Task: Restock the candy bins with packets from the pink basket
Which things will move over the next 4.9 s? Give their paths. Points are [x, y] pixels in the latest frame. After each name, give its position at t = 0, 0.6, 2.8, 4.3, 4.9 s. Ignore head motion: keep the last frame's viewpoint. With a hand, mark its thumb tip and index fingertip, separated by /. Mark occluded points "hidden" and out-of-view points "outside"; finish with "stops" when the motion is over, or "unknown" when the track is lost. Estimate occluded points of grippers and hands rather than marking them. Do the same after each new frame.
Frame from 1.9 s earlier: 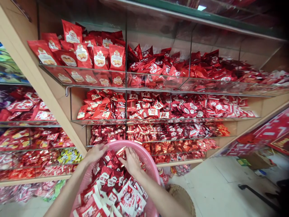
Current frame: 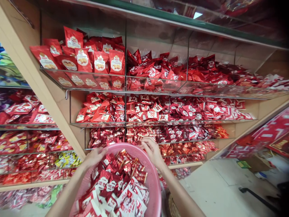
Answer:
small red and gold candy packet: [142, 145] [132, 153] hidden hidden hidden
small red and gold candy packet: hidden hidden hidden [142, 136] [133, 152]
right hand: [143, 143]/[141, 143] [140, 157]/[137, 153] unknown

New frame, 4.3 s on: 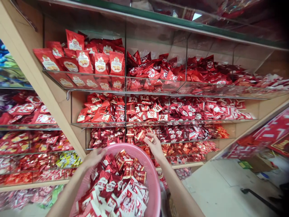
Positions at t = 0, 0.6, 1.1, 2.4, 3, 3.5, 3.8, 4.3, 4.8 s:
small red and gold candy packet: [142, 136] [133, 151] [131, 156] stops
small red and gold candy packet: hidden hidden hidden [142, 135] [137, 162] [141, 175] [142, 179] stops
right hand: [144, 140]/[146, 135] [134, 153]/[137, 149] [133, 156]/[132, 152] [139, 132]/[139, 134] [136, 153]/[138, 155] [138, 166]/[135, 166] [142, 154]/[140, 155] [143, 139]/[147, 141] [148, 143]/[150, 139]

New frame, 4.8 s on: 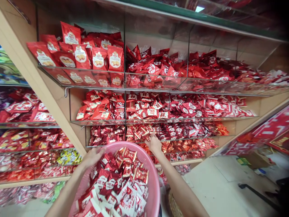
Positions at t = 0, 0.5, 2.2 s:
pink plastic basket: [116, 184] [116, 185] [115, 192]
right hand: [147, 141]/[150, 136] [144, 146]/[149, 140] [147, 166]/[146, 160]

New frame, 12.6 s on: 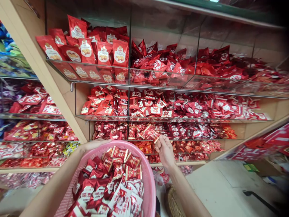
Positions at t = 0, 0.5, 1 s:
small red and gold candy packet: [151, 134] [140, 144] [143, 146]
right hand: [160, 136]/[160, 139] [143, 162]/[141, 157] [144, 163]/[143, 157]

